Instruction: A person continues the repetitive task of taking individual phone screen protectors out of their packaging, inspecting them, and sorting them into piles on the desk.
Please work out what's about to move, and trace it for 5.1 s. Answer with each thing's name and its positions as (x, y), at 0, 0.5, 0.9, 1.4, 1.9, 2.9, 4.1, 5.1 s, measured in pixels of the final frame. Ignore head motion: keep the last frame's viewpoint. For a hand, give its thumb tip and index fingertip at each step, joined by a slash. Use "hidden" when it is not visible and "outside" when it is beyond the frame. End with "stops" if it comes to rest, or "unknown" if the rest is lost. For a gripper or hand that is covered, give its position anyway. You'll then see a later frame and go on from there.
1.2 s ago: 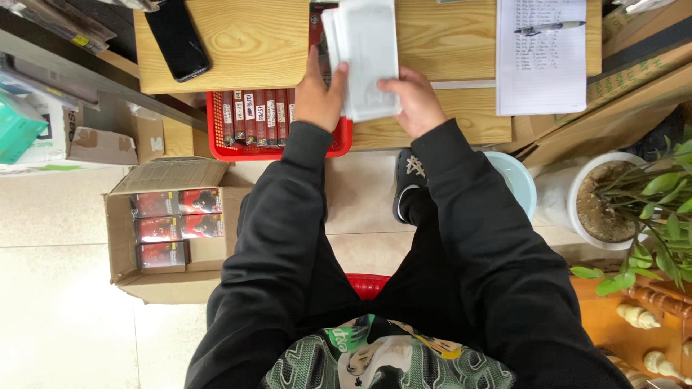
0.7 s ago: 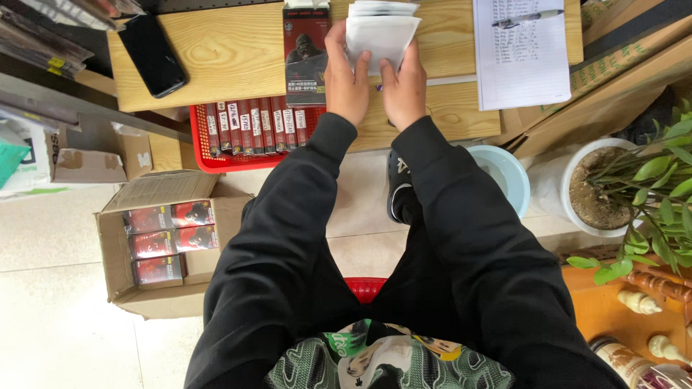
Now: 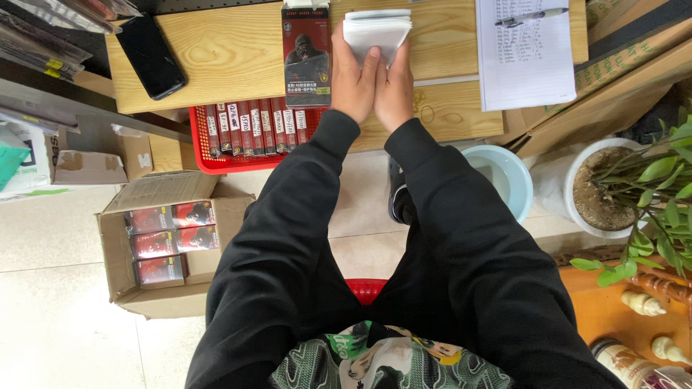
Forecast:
stack of white-sleeved screen protectors: (376, 35) (371, 37) (345, 70) (347, 120) (355, 118) (364, 106) (363, 109) (372, 109)
left hand: (376, 44)/(347, 11) (371, 53)/(352, 33) (346, 81)/(360, 65) (359, 150)/(350, 112) (363, 151)/(342, 113) (328, 134)/(328, 106) (350, 132)/(339, 105) (335, 123)/(345, 109)
right hand: (379, 53)/(391, 29) (374, 59)/(382, 45) (370, 92)/(373, 82) (359, 147)/(364, 135) (374, 140)/(381, 132) (397, 117)/(393, 107) (386, 120)/(392, 108) (399, 115)/(412, 102)

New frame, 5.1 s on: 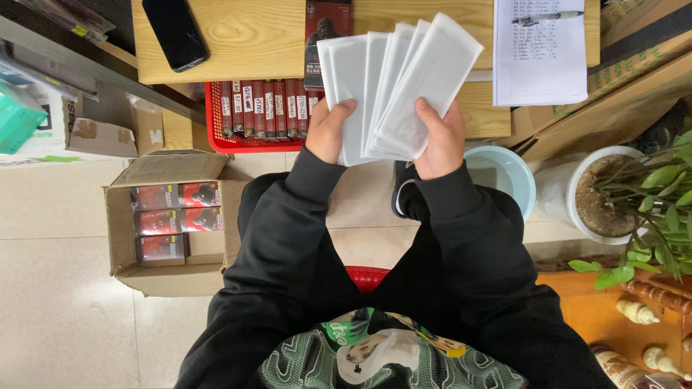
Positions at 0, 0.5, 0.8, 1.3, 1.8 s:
stack of white-sleeved screen protectors: (391, 93) (394, 91) (386, 98) (395, 86) (402, 27)
left hand: (354, 105)/(364, 93) (351, 97)/(363, 92) (365, 101)/(365, 95) (392, 110)/(381, 96) (395, 39)/(397, 3)
right hand: (418, 100)/(431, 88) (422, 97)/(434, 88) (395, 108)/(408, 95) (388, 109)/(403, 91) (400, 45)/(410, 28)

